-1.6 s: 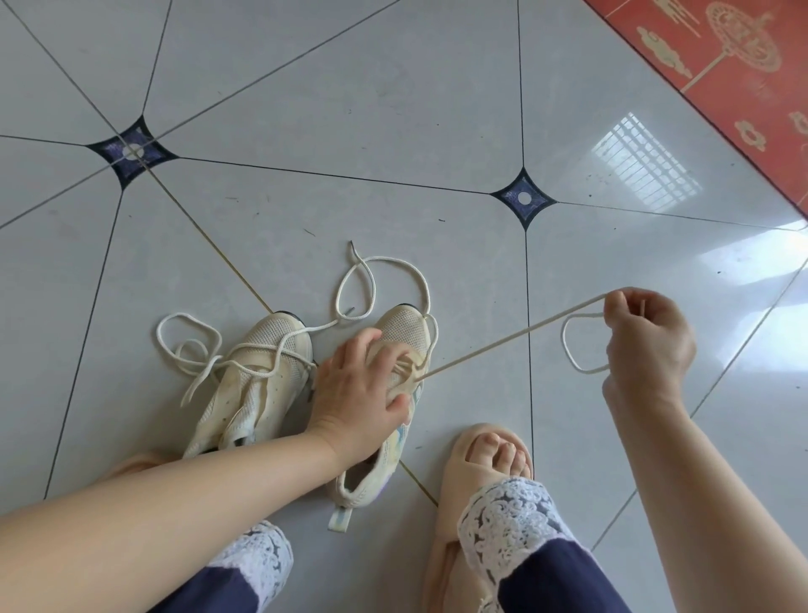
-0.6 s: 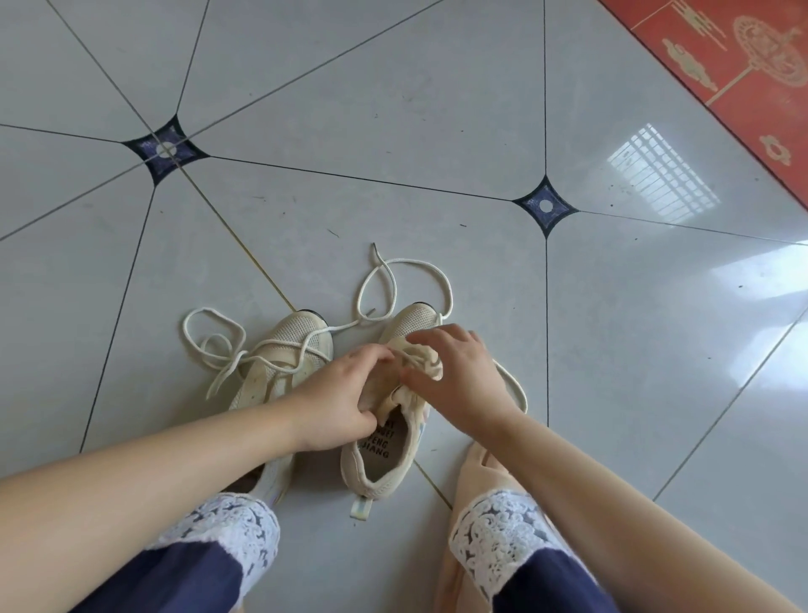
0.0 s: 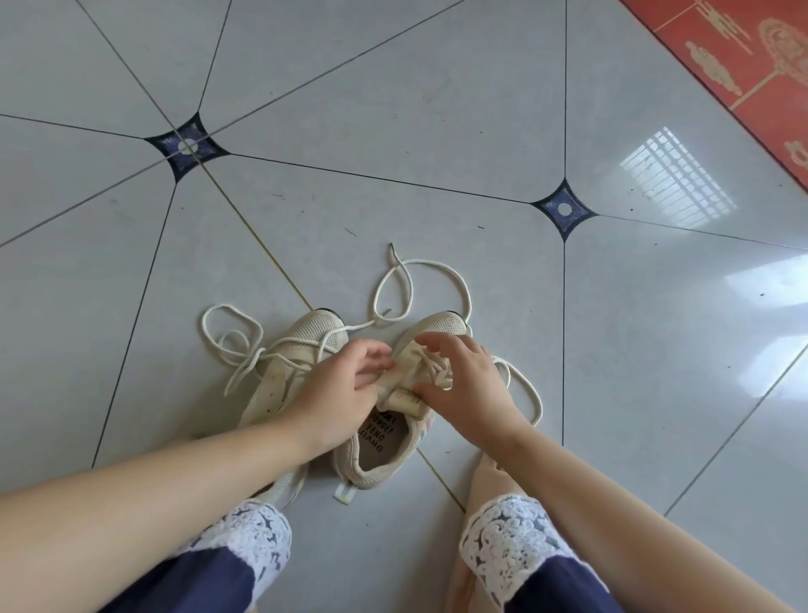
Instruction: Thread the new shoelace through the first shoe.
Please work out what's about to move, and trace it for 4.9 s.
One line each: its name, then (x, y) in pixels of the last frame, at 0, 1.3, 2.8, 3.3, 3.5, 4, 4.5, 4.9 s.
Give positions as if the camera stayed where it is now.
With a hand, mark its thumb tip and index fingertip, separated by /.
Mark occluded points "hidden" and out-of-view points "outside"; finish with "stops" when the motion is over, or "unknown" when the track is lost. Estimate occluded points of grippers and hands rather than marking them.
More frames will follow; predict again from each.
white shoelace: (436, 360) (420, 352) (434, 335) (447, 320) (446, 321) (451, 324) (454, 331) (447, 328)
left hand: (376, 381)/(395, 347) (395, 347)/(392, 356) (382, 339)/(390, 345) (398, 338)/(395, 347) (397, 339)/(394, 348) (395, 344)/(398, 352) (389, 351)/(398, 355) (396, 352)/(399, 356)
right hand: (414, 383)/(413, 335) (435, 381)/(420, 348) (422, 354)/(419, 355) (412, 345)/(410, 351) (408, 350)/(411, 354) (408, 353)/(411, 359) (410, 363)/(414, 371) (399, 365)/(403, 369)

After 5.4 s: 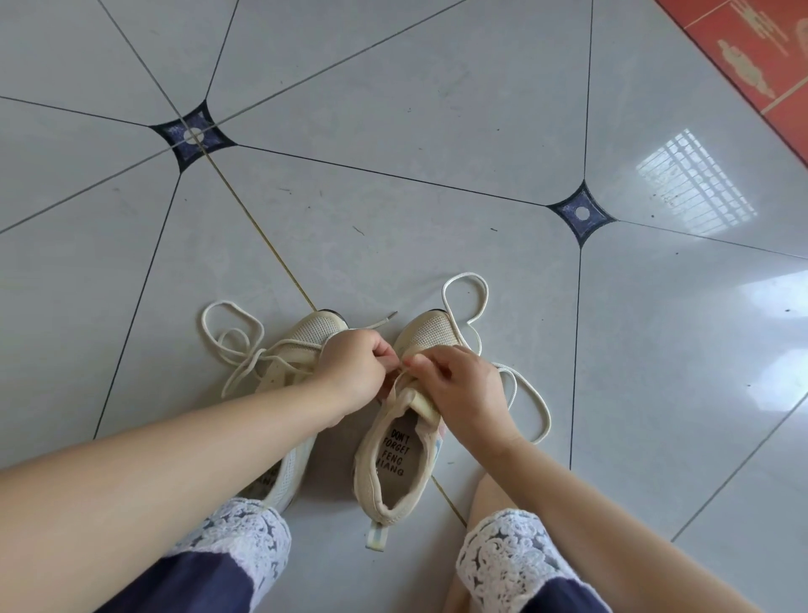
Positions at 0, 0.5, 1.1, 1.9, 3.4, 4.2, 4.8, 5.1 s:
white shoelace: (454, 335) (393, 348) (361, 366) (343, 317) (401, 344) (364, 342) (411, 371) (411, 371)
left hand: (395, 352)/(399, 363) (368, 303)/(382, 318) (320, 273)/(327, 276) (278, 253)/(281, 262) (424, 366)/(419, 355) (379, 361)/(374, 342) (414, 394)/(398, 369) (431, 452)/(432, 390)
right hand: (405, 359)/(402, 365) (397, 367)/(397, 356) (394, 374)/(399, 363) (397, 378)/(400, 363) (398, 385)/(413, 360) (395, 379)/(409, 355) (424, 388)/(433, 390) (422, 397)/(429, 393)

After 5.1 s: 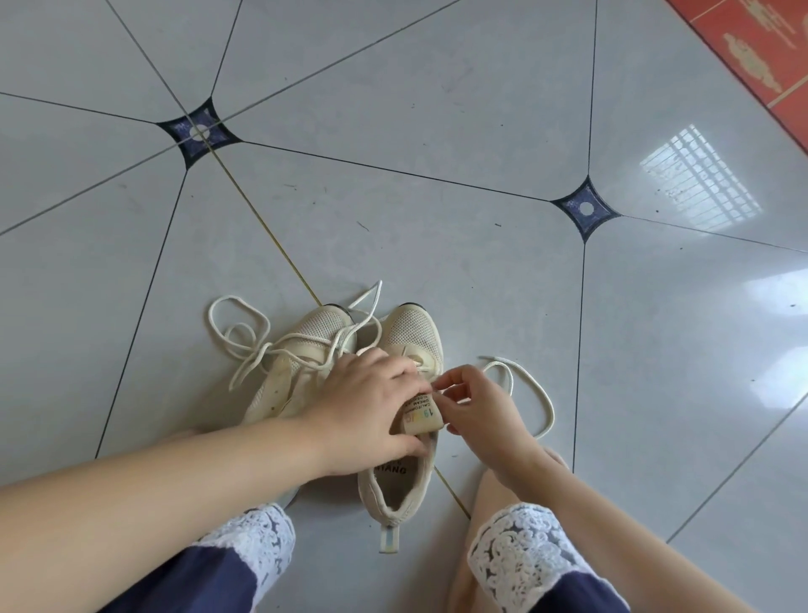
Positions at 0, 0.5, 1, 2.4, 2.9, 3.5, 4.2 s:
cream mesh sneaker: (405, 412) (404, 415) (406, 400) (428, 384) (421, 389) (422, 394) (420, 396)
white shoelace: (418, 363) (415, 368) (432, 361) (470, 356) (451, 355) stops
left hand: (436, 444)/(436, 383) (406, 430)/(411, 402) (404, 413)/(417, 386) (468, 361)/(474, 338) (437, 407)/(444, 366) (432, 435)/(427, 409) (421, 428)/(408, 360)
right hand: (427, 391)/(433, 387) (432, 362)/(416, 362) (453, 362)/(447, 364) (468, 351)/(458, 369) (434, 398)/(451, 374) (455, 400)/(441, 373) (459, 358)/(458, 368)

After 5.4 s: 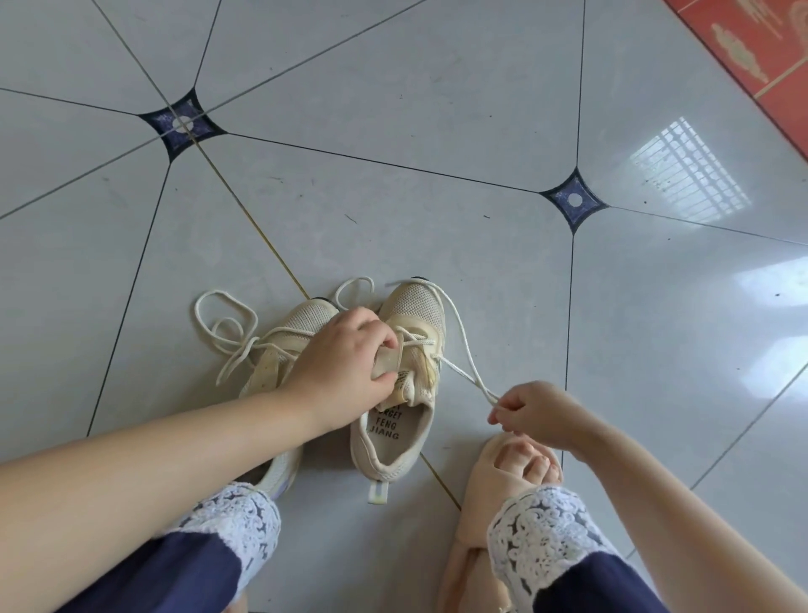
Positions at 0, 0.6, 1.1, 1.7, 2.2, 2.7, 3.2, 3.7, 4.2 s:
cream mesh sneaker: (403, 379) (401, 374) (398, 373) (395, 375) (397, 377) (393, 378) (390, 381) (388, 384) (388, 389)
white shoelace: (461, 372) (439, 353) (436, 350) (401, 334) (397, 336) (391, 339) (386, 341) (384, 347) (384, 348)
left hand: (395, 365)/(393, 336) (405, 354)/(390, 338) (389, 353)/(389, 342) (378, 345)/(380, 335) (367, 351)/(375, 339) (369, 339)/(372, 333) (377, 344)/(368, 334) (378, 348)/(370, 341) (374, 368)/(379, 356)
right hand: (494, 411)/(486, 425) (471, 306)/(460, 292) (449, 283)/(445, 287) (410, 342)/(396, 333) (406, 353)/(397, 351) (407, 349)/(396, 347) (396, 352)/(393, 355) (386, 355)/(383, 363) (383, 364)/(378, 370)

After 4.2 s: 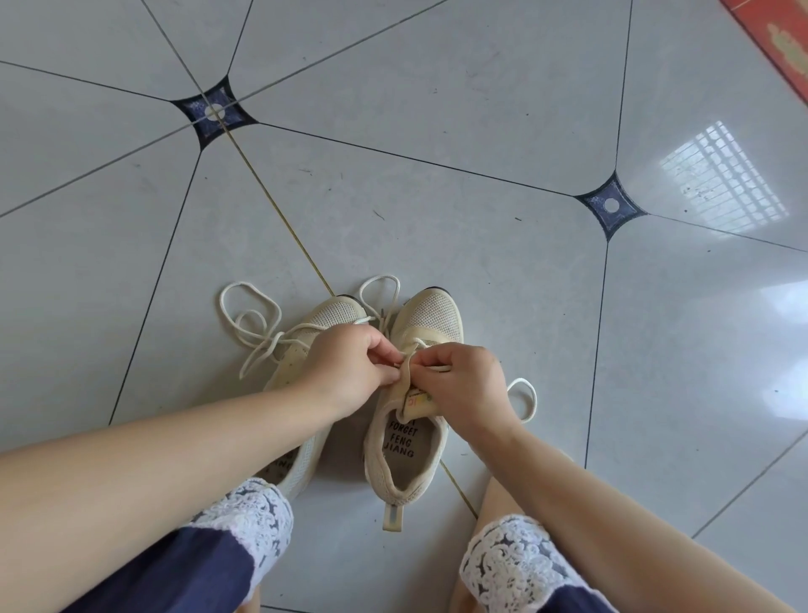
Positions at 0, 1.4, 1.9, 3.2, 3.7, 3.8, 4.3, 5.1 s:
cream mesh sneaker: (413, 393) (407, 370) (402, 367) (445, 364) (442, 363) (443, 362) (443, 365) (455, 372)
white shoelace: (415, 354) (389, 333) (361, 347) (445, 324) (391, 324) (377, 314) (428, 302) (416, 318)
left hand: (399, 371)/(404, 359) (366, 319)/(369, 320) (356, 292)/(367, 293) (423, 308)/(388, 325) (366, 283)/(347, 296) (333, 257)/(318, 270) (450, 329)/(423, 310) (401, 297)/(398, 306)
right hand: (408, 368)/(404, 374) (404, 380)/(403, 335) (399, 378)/(412, 321) (462, 346)/(463, 333) (453, 368)/(467, 343) (459, 367)/(468, 345) (449, 374)/(462, 349) (463, 380)/(473, 360)

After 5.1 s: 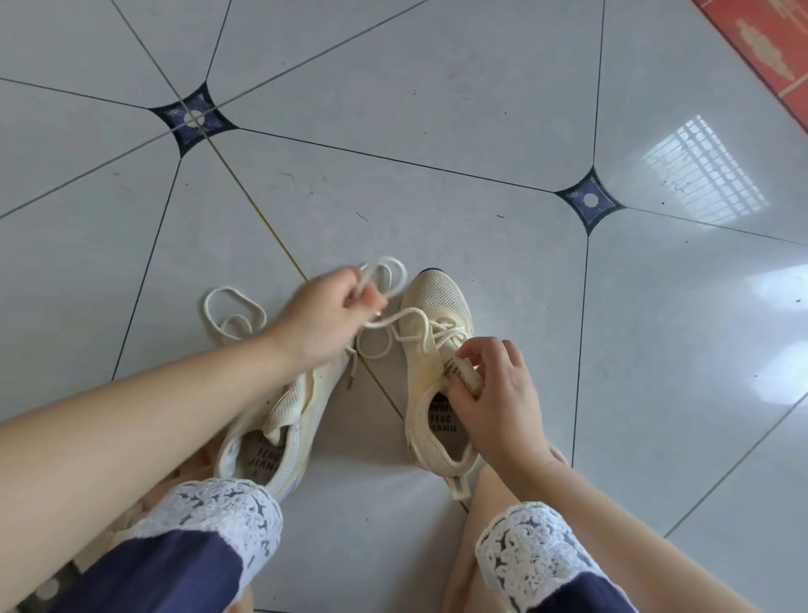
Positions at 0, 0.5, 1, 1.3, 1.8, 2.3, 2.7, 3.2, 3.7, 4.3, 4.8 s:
white shoelace: (394, 316) (398, 330) (398, 344) (412, 349) (446, 304) (457, 313) (448, 349) (415, 347) (429, 392) (450, 404) (447, 410)
left hand: (384, 297)/(380, 306) (380, 322)/(376, 329) (372, 322)/(406, 319) (408, 344)/(405, 347) (459, 264)/(454, 254) (382, 338)/(399, 343) (449, 272)/(449, 306) (453, 267)/(464, 292) (467, 321)/(471, 338) (472, 342)/(468, 350) (467, 350)/(463, 354)
right hand: (448, 377)/(457, 356) (458, 376)/(467, 355) (455, 377)/(458, 353) (454, 376)/(459, 353) (478, 310)/(459, 330) (558, 250)/(544, 238) (459, 315)/(439, 331) (414, 369)/(423, 397) (460, 349)/(464, 364) (485, 371)/(470, 370) (484, 370)/(465, 364)

